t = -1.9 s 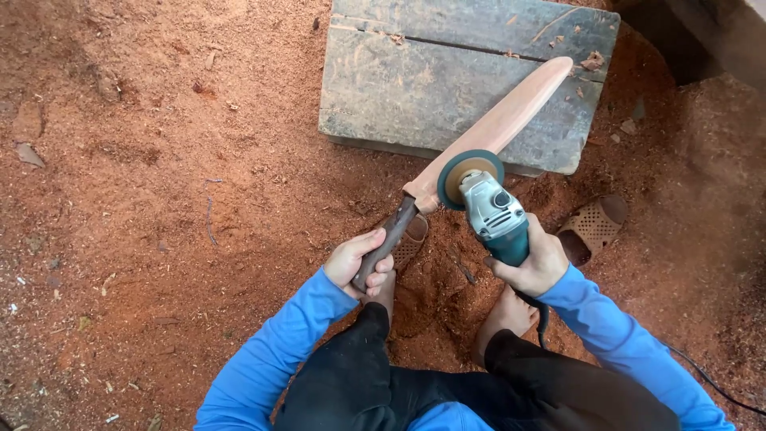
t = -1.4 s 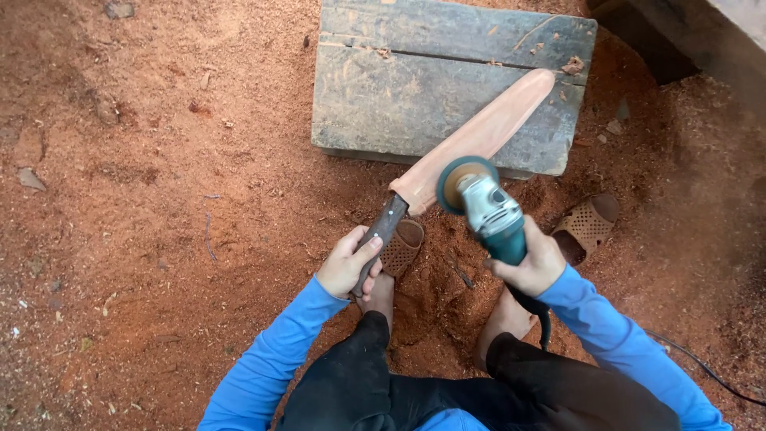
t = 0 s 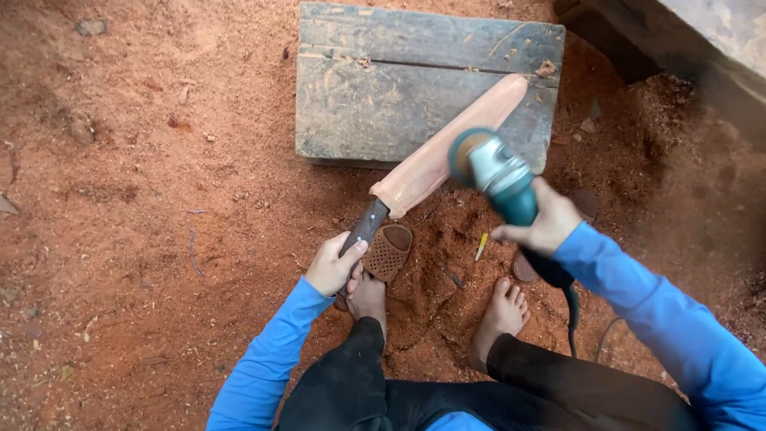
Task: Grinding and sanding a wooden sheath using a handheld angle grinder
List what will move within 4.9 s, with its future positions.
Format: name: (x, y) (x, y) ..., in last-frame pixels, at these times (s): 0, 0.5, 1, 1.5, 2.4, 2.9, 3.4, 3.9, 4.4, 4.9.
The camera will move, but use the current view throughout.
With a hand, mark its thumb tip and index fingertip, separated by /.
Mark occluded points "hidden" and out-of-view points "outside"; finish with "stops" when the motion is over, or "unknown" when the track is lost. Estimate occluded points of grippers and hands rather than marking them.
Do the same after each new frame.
teal and silver angle grinder: (507, 186) (483, 196) (463, 212) (468, 206) (462, 199) (470, 182) (492, 166) (482, 167) (460, 197) (478, 194)
dark-handled knife in wooden sheath: (426, 168) (417, 170) (416, 156) (416, 153) (411, 163) (407, 166) (419, 163) (414, 162) (396, 181) (407, 180)
left hand: (361, 241)/(362, 258) (362, 239)/(360, 259) (363, 242)/(364, 254) (363, 243)/(364, 249) (374, 245)/(364, 238) (368, 244)/(358, 237) (369, 244)/(355, 235) (367, 241)/(358, 236) (369, 246)/(355, 232) (369, 245)/(353, 228)
right hand: (485, 234)/(513, 193) (468, 241)/(490, 202) (456, 257)/(475, 216) (464, 253)/(482, 212) (459, 245)/(472, 201) (457, 233)/(480, 190) (469, 218)/(495, 175) (469, 220)/(491, 180) (460, 247)/(475, 202) (466, 247)/(483, 202)

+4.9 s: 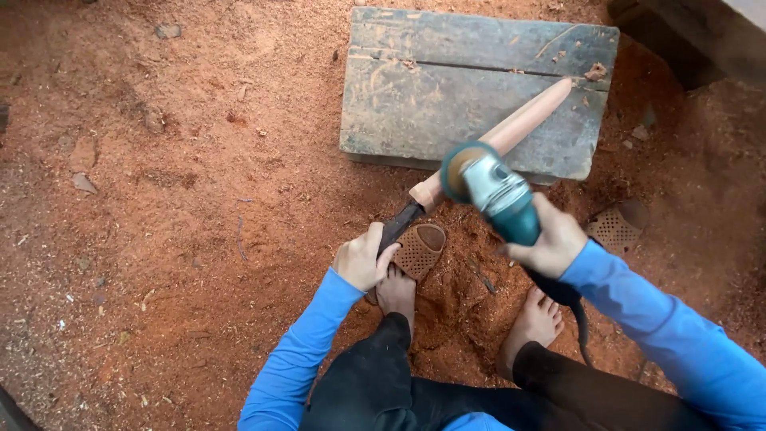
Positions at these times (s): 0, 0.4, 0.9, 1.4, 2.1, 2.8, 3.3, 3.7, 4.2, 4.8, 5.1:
teal and silver angle grinder: (505, 201) (516, 200) (489, 206) (493, 202) (498, 212) (509, 216) (531, 231) (518, 227) (502, 235) (504, 233) (517, 202)
dark-handled knife in wooden sheath: (436, 186) (441, 179) (423, 168) (418, 194) (425, 179) (434, 172) (457, 168) (450, 170) (452, 161) (444, 172) (439, 181)
left hand: (396, 247)/(382, 230) (394, 246)/(381, 229) (384, 237)/(380, 227) (390, 249)/(379, 224) (386, 243)/(373, 228) (382, 236)/(372, 216) (387, 233)/(377, 210) (369, 227)/(381, 206) (375, 232)/(373, 210) (366, 225)/(372, 204) (361, 217)/(374, 201)
right hand: (491, 252)/(510, 209) (493, 252)/(517, 204) (481, 258)/(497, 212) (475, 258)/(493, 207) (481, 264)/(503, 213) (490, 266)/(516, 219) (511, 282)/(537, 231) (497, 280)/(519, 227) (501, 278)/(516, 228) (498, 272)/(516, 227) (492, 251)/(522, 198)

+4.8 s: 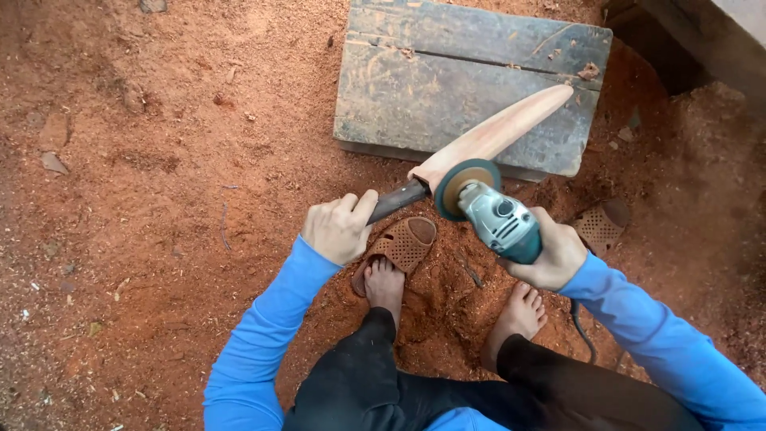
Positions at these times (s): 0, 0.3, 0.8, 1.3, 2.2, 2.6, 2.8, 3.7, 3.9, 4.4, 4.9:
teal and silver angle grinder: (503, 225) (517, 194) (513, 199) (512, 195) (671, 117) outside (693, 189) (571, 216) (519, 229) (547, 229) (529, 228)
dark-handled knife in wooden sheath: (445, 162) (440, 170) (438, 168) (434, 171) (420, 115) (435, 32) (452, 62) (542, 204) (553, 191) (547, 217) (543, 214)
left hand: (364, 213)/(371, 192) (360, 205)/(373, 188) (357, 201)/(373, 185) (350, 196)/(370, 183) (305, 85)/(299, 83) outside outside (459, 36)/(436, 4) (451, 19)/outside (422, 11)/(450, 71) (426, 55)/(432, 101)
right hand: (496, 264)/(515, 220) (491, 243)/(522, 190) (500, 244)/(523, 195) (500, 241)/(514, 192) (601, 191)/(640, 93) outside (616, 239)/(661, 168) (520, 254)/(568, 218) (499, 264)/(542, 218) (509, 267)/(544, 223) (502, 269)/(529, 228)

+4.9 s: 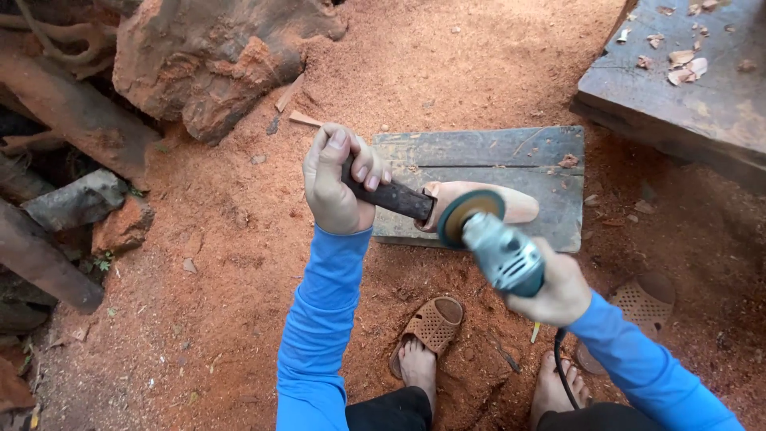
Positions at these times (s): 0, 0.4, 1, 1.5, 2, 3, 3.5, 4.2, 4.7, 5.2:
teal and silver angle grinder: (505, 256) (520, 224) (515, 229) (497, 256) (540, 236) (512, 251) (525, 254) (537, 261) (524, 273) (602, 238)
dark-handled knife in wooden sheath: (437, 201) (437, 210) (432, 214) (423, 200) (428, 203) (419, 196) (389, 204) (431, 203) (435, 204) (456, 165)
left hand: (338, 132)/(350, 150) (348, 148)/(357, 165) (373, 178)/(368, 176) (363, 143)/(378, 166) (400, 165)/(402, 198) (407, 160)/(413, 191) (426, 183)/(412, 217) (434, 230)/(409, 250) (437, 236)/(414, 254) (437, 106)/(417, 125)
right hand: (496, 298)/(504, 255) (493, 267)/(512, 231) (499, 275)/(507, 230) (503, 290)/(508, 238) (512, 276)/(536, 231) (506, 283)/(522, 232) (522, 293)/(534, 243) (526, 305)/(541, 253) (524, 309)/(536, 258) (536, 283)/(563, 253)

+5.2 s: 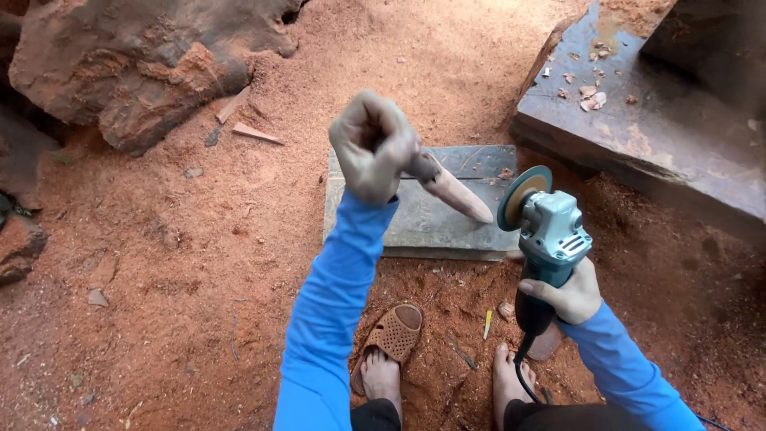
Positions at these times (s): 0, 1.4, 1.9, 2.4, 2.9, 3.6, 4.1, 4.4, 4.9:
teal and silver angle grinder: (552, 239) (520, 254) (499, 272) (493, 270) (500, 257) (476, 270) (501, 262) (495, 255) (546, 251)
dark-handled knife in wooden sheath: (433, 177) (478, 205) (475, 204) (476, 202) (469, 203) (436, 201) (437, 199) (442, 199) (388, 234)
left hand: (414, 122)/(395, 139) (445, 249)/(419, 254) (435, 260)/(412, 263) (430, 265)/(407, 266) (418, 271)/(398, 275) (358, 169)/(369, 208) (389, 227)/(369, 256) (396, 250)/(364, 270) (280, 259)/(276, 271)
right hand: (500, 285)/(521, 255) (499, 297)/(513, 259) (494, 313)/(506, 265) (493, 312)/(500, 271) (489, 305)/(500, 272) (480, 304)/(486, 255) (487, 303)/(499, 264) (487, 299)/(497, 260) (533, 294)/(539, 260)

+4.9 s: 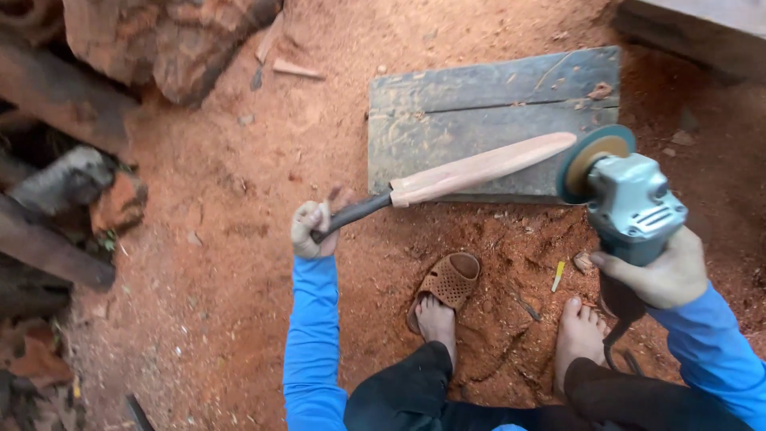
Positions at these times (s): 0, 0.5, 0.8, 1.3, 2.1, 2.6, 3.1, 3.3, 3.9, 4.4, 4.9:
teal and silver angle grinder: (632, 213) (561, 242) (495, 261) (490, 241) (497, 217) (494, 226) (502, 242) (508, 219) (507, 216) (507, 255) (512, 245)
dark-handled knife in wooden sheath: (431, 183) (443, 197) (437, 197) (434, 195) (420, 213) (418, 216) (429, 204) (423, 217) (423, 217) (451, 212) (436, 215)
left hand: (314, 213)/(310, 224) (372, 265)/(377, 242) (374, 272)/(376, 248) (379, 278)/(381, 247) (376, 279)/(376, 244) (373, 280)/(375, 244) (375, 271)/(376, 239) (378, 268)/(378, 240) (376, 263)/(379, 244) (399, 268)/(383, 264) (380, 255)/(376, 256)
right hand: (602, 263)/(619, 222) (573, 274)/(573, 225) (519, 279)/(507, 234) (511, 269)/(498, 221) (512, 246)/(504, 199) (510, 254)/(499, 207) (518, 266)/(506, 220) (527, 256)/(511, 204) (524, 256)/(508, 206) (529, 274)/(511, 228) (536, 273)/(514, 226)

